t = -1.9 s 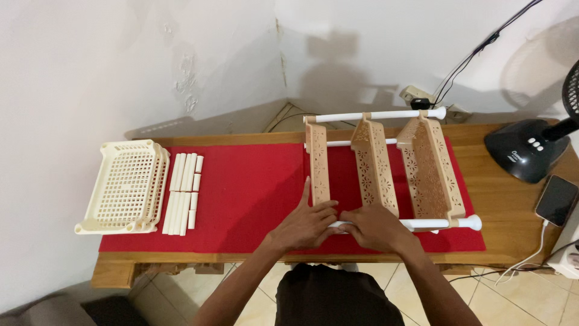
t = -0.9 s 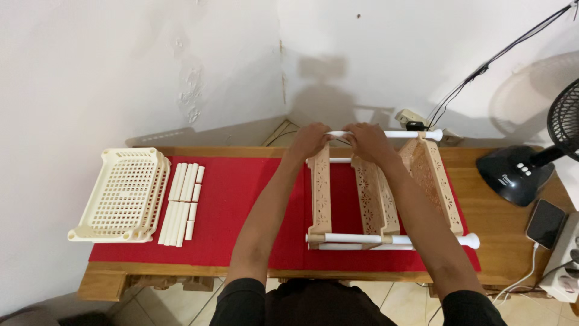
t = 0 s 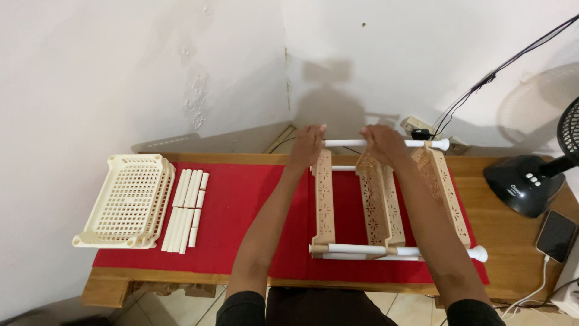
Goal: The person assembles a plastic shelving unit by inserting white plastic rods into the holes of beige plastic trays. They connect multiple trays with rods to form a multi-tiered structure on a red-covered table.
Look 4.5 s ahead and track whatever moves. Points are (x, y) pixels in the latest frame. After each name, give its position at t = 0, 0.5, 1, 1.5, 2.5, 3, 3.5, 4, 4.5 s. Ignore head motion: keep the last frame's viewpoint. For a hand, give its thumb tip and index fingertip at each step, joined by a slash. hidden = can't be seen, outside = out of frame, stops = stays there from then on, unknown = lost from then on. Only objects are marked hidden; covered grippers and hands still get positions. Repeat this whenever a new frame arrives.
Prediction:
beige perforated tray: (323, 197) (321, 198) (313, 196) (309, 190) (317, 182) (318, 192) (322, 193) (321, 197) (324, 199)
beige tiered rack with white rods: (407, 199) (408, 201) (400, 198) (409, 193) (403, 187) (404, 193) (406, 194) stops
white plastic rod: (343, 168) (343, 168) (341, 169) (346, 141) (346, 238) (350, 245) (355, 246) stops
white plastic rod: (345, 256) (345, 256) (341, 257) (348, 240) (350, 131) (347, 140) (354, 139) stops
left hand: (324, 129)/(317, 127) (294, 174)/(304, 186) (324, 180)/(336, 189) (323, 174)/(331, 184) (319, 180)/(328, 182) (322, 179)/(305, 164) (336, 139)/(332, 138) (336, 142)/(331, 139) (335, 147)/(329, 143)
right hand: (364, 132)/(369, 143) (460, 168)/(448, 177) (432, 197)/(419, 202) (448, 178)/(439, 179) (446, 192)/(444, 190) (437, 179)/(436, 169) (355, 141)/(356, 136) (355, 141)/(360, 143) (356, 143)/(361, 148)

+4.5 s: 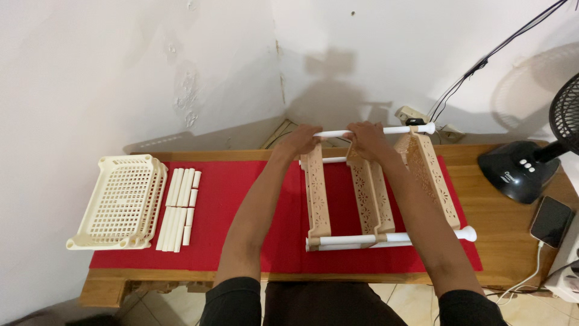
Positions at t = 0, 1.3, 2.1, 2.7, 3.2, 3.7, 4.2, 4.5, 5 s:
beige tiered rack with white rods: (398, 187) (396, 185) (396, 183) (396, 182) (397, 178) (406, 179) (405, 179) (402, 175) (402, 175)
white plastic rod: (346, 240) (348, 243) (348, 240) (349, 241) (347, 234) (353, 230) (349, 231) (346, 223) (346, 223)
left hand: (324, 139)/(319, 136) (331, 253)/(336, 240) (327, 249)/(324, 235) (328, 247)/(327, 236) (330, 244)/(317, 238) (327, 239)/(316, 227) (326, 247)/(319, 231) (317, 239)/(316, 215) (296, 179)/(298, 181)
right hand: (344, 134)/(350, 139) (349, 251)/(360, 247) (351, 247)/(356, 240) (349, 247)/(348, 239) (352, 243)/(352, 231) (362, 238)/(367, 229) (352, 227)/(355, 223) (317, 188)/(326, 162) (321, 188)/(330, 167)

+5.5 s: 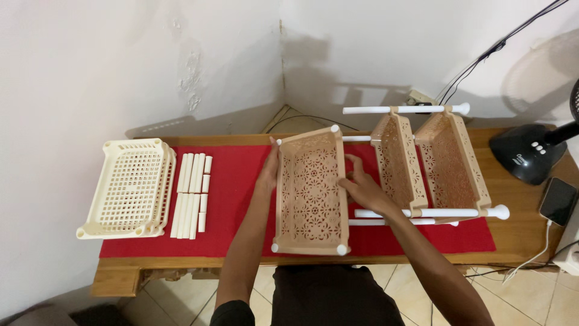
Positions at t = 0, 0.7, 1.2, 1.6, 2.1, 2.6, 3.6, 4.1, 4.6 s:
beige perforated tray: (310, 192) (295, 193) (279, 187) (268, 189) (261, 188) (256, 193) stops
white plastic rod: (380, 214) (380, 214) (380, 214) (380, 214) (380, 214) (380, 214) (378, 213) (361, 212) (316, 195)
left hand: (271, 138)/(289, 142) (262, 132)/(265, 132) (244, 133)/(252, 139) (246, 177)/(235, 153) (234, 181)/(229, 161) (291, 149)/(291, 141) (398, 221)/(388, 214) (380, 219)/(372, 211) (318, 200)/(335, 190)
right hand: (338, 178)/(348, 156) (330, 126)/(320, 129) (306, 166)/(310, 156) (293, 170)/(292, 162) (283, 171)/(289, 164) (294, 179)/(291, 161) (407, 183)/(410, 160) stops

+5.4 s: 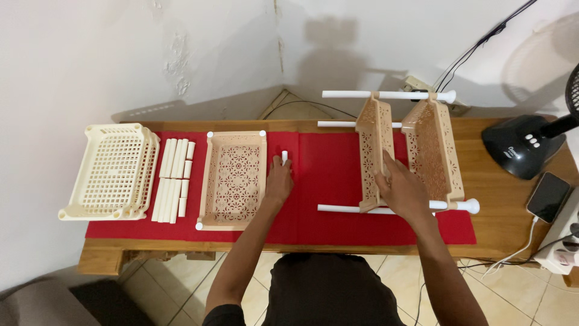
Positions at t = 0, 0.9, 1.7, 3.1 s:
left hand: (288, 171)/(289, 160) (357, 102)/(367, 86) (364, 95)/(357, 102) (363, 107)/(364, 104)
right hand: (377, 173)/(386, 151) (371, 106)/(374, 98) (370, 115)/(373, 92) (368, 117)/(372, 94)

